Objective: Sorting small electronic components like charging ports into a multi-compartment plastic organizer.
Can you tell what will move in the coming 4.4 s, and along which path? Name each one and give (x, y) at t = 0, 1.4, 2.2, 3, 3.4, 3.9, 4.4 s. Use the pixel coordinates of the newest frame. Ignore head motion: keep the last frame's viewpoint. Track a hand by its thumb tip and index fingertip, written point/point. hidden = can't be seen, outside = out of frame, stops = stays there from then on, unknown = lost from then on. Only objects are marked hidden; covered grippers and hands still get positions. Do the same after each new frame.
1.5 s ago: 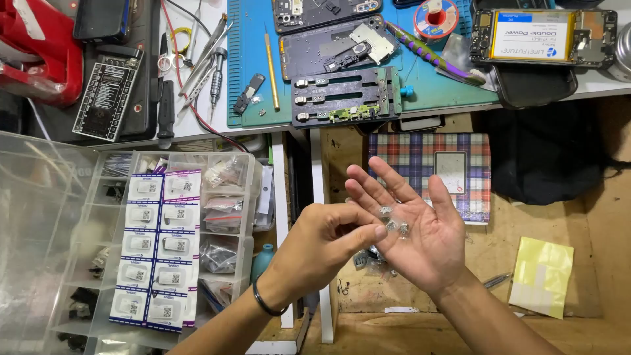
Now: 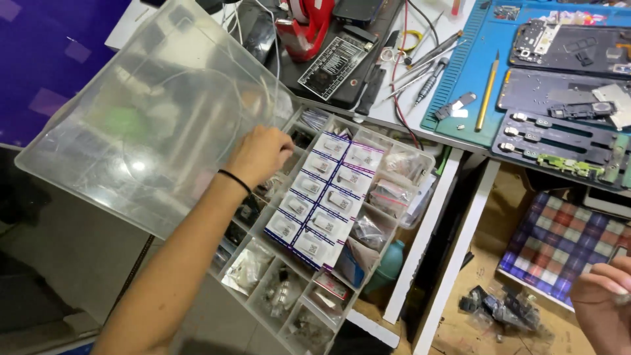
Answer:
handful of small metal charging ports: hidden (620, 293) (600, 288) (603, 291) (604, 292) (598, 291) (579, 287)
left hand: (292, 150)/(294, 161) (290, 172)/(292, 175) (285, 155)/(286, 156) (602, 281)/(626, 294) (615, 280)/(616, 272) (599, 263)/(605, 275) (613, 245)/(603, 256)

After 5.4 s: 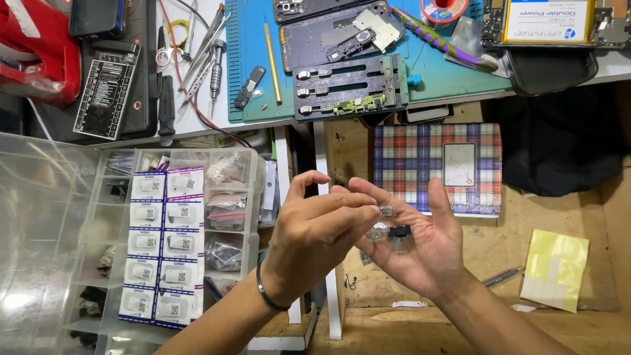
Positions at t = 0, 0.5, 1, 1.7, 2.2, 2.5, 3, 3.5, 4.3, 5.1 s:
small silver charging port: (386, 210) (380, 205) (377, 207) (384, 217) (380, 217) (377, 218) (383, 216) (384, 217) (384, 216) (376, 222)
left hand: (370, 207)/(370, 222) (371, 210)/(371, 205) (368, 209)/(365, 216) (378, 227)/(382, 230) (378, 226)/(384, 235) (369, 216)/(372, 230) (370, 219)/(380, 228) (370, 218)/(383, 224) (371, 218)/(382, 225) (364, 231)/(368, 224)
right hand: (436, 177)/(353, 186) (429, 175)/(355, 185) (399, 189)/(371, 203) (395, 206)/(394, 229) (383, 216)/(386, 233) (393, 218)/(385, 236) (397, 214)/(393, 230) (399, 215)/(393, 226) (399, 214)/(393, 226) (390, 220)/(357, 229)

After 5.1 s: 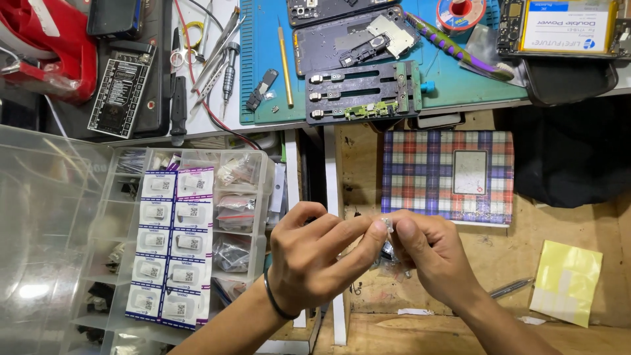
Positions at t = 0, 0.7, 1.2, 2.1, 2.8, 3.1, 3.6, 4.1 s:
handful of small metal charging ports: hidden hidden hidden hidden (407, 231) (446, 225) (447, 206) (449, 210)
left hand: (376, 234)/(380, 227) (378, 217)/(380, 220) (380, 223)/(379, 233) (384, 229)/(383, 238) (407, 250)/(366, 265) (261, 239)/(248, 246) (129, 225)/(148, 208) (143, 229)/(150, 223)
right hand: (401, 223)/(367, 232) (390, 232)/(378, 256) (407, 217)/(398, 244) (409, 215)/(399, 242) (415, 187)/(385, 200) (441, 183)/(436, 190) (445, 189)/(452, 178) (444, 197)/(451, 181)

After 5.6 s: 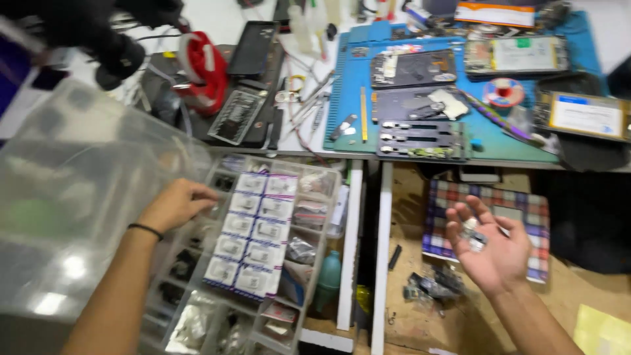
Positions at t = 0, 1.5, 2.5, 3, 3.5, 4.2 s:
handful of small metal charging ports: (474, 237) (441, 255) stops
left hand: (213, 203)/(219, 199) (414, 223)/(434, 221) (425, 233)/(416, 234) (423, 234)/(418, 237) (416, 231)/(418, 231) (405, 222)/(429, 219)
right hand: (496, 217)/(474, 201) (447, 226)/(415, 214) (444, 222)/(409, 217) (443, 225)/(406, 220) (439, 227)/(408, 219) (432, 227)/(405, 219)

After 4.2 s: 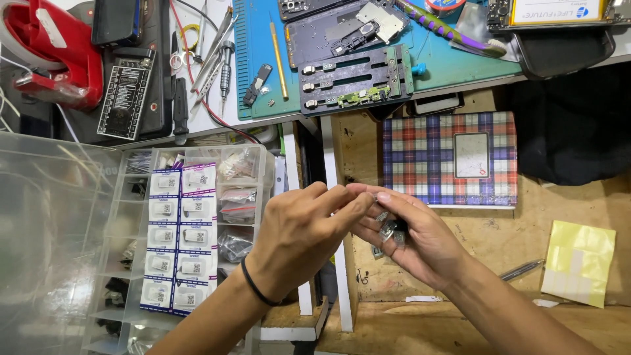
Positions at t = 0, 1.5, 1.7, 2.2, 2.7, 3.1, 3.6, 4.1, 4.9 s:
handful of small metal charging ports: (390, 227) (408, 212) (408, 211) (415, 203) (418, 208) (420, 210) (409, 213) (408, 214) (402, 217)
left hand: (341, 201)/(364, 195) (386, 210)/(391, 214) (390, 212)/(395, 216) (407, 231)/(408, 229) (410, 236)/(404, 230) (409, 225)/(404, 239) (378, 209)/(380, 220) (384, 214)/(384, 211) (375, 185)/(381, 190)
right hand: (378, 194)/(349, 188) (403, 174)/(392, 170) (409, 173)/(396, 169) (422, 168)/(409, 168) (426, 170)/(414, 176) (424, 171)/(413, 177) (417, 174)/(406, 182) (410, 176)/(399, 180) (396, 180)/(377, 175)

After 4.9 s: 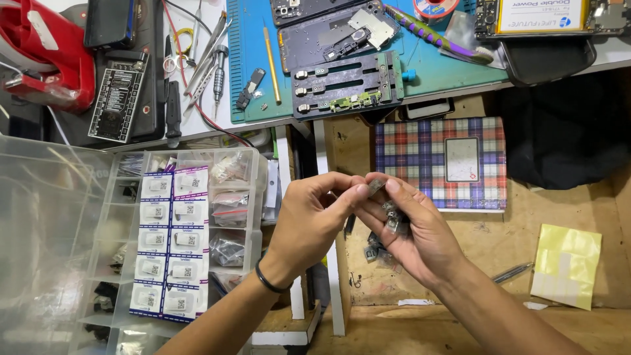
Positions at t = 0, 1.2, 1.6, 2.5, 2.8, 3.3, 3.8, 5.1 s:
left hand: (368, 188)/(374, 193) (365, 218)/(363, 222) (356, 228)/(361, 227) (353, 211)/(354, 213) (360, 218)/(362, 224) (368, 213)/(373, 218) (377, 209)/(380, 210) (382, 223)/(379, 239)
right hand: (389, 183)/(370, 179) (384, 190)/(361, 189) (384, 191)/(359, 192) (393, 179)/(355, 169) (409, 170)/(353, 172) (413, 167)/(351, 167) (409, 168)/(353, 165) (423, 166)/(368, 155)

